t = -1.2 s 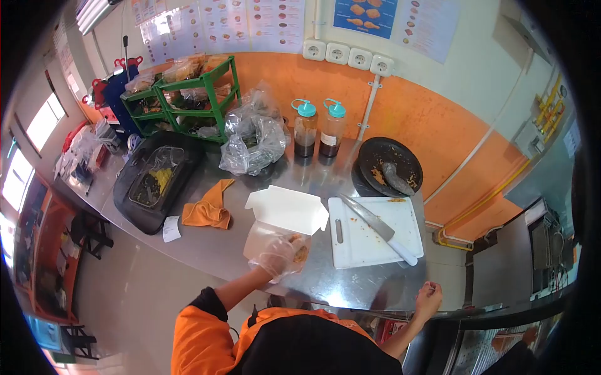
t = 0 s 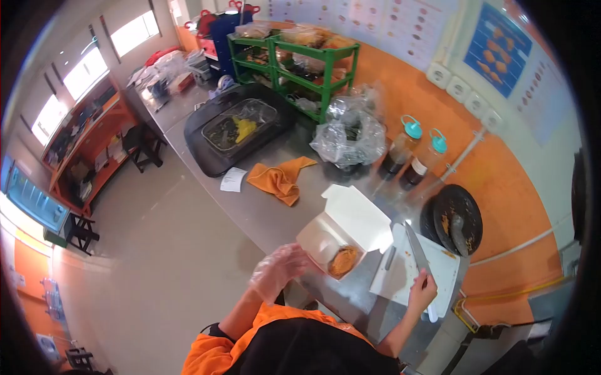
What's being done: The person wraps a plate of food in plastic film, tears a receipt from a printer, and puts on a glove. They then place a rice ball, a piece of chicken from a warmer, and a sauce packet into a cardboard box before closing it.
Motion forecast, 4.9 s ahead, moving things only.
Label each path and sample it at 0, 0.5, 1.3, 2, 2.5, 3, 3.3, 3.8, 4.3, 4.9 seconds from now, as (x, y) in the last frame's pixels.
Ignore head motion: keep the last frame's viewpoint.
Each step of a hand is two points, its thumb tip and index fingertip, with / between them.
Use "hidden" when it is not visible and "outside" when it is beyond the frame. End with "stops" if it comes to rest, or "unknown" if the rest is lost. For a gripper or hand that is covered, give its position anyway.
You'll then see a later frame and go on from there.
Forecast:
green sauce packet: hidden hidden (362, 151) (329, 233) (309, 237) stops
orange-red sauce packet: hidden hidden hidden hidden hidden hidden hidden (270, 26) (233, 106) (266, 200)
left hand: (290, 251)/(298, 245) (193, 182)/(205, 176) (221, 130)/(236, 133) (236, 159)/(253, 162) (198, 148)/(210, 145) (174, 103)/(185, 101) (176, 96)/(187, 95) (185, 90)/(194, 91) (224, 107)/(238, 110) (266, 196)/(269, 204)
right hand: (419, 269)/(417, 277) (355, 131)/(353, 126) (379, 151)/(377, 152) (325, 238)/(345, 234) (326, 200)/(340, 196) (284, 29)/(286, 26) (289, 33)/(291, 26) (272, 20)/(275, 19) (243, 93)/(244, 98) (263, 195)/(263, 198)

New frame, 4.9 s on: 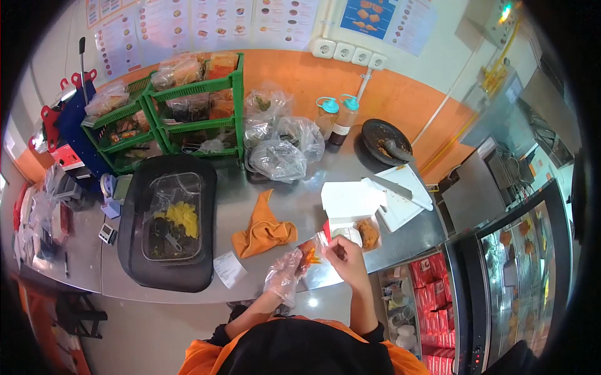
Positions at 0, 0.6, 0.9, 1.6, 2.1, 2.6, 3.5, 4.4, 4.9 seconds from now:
orange-red sauce packet: (312, 253) (307, 258) (299, 259) (312, 257) (325, 240) (345, 242) (367, 227) (341, 244) (341, 244)
left hand: (297, 251)/(302, 254) (297, 248)/(303, 251) (286, 247)/(292, 259) (304, 245)/(311, 253) (305, 233)/(312, 238) (327, 231)/(335, 233) (313, 219)/(322, 225) (304, 245)/(301, 250) (327, 212)/(307, 205)
right hand: (321, 251)/(324, 252) (314, 261)/(318, 264) (306, 259)/(310, 262) (312, 258)/(314, 257) (335, 234)/(335, 230) (362, 235)/(365, 234) (378, 226)/(380, 227) (382, 209)/(385, 214) (384, 202)/(382, 199)

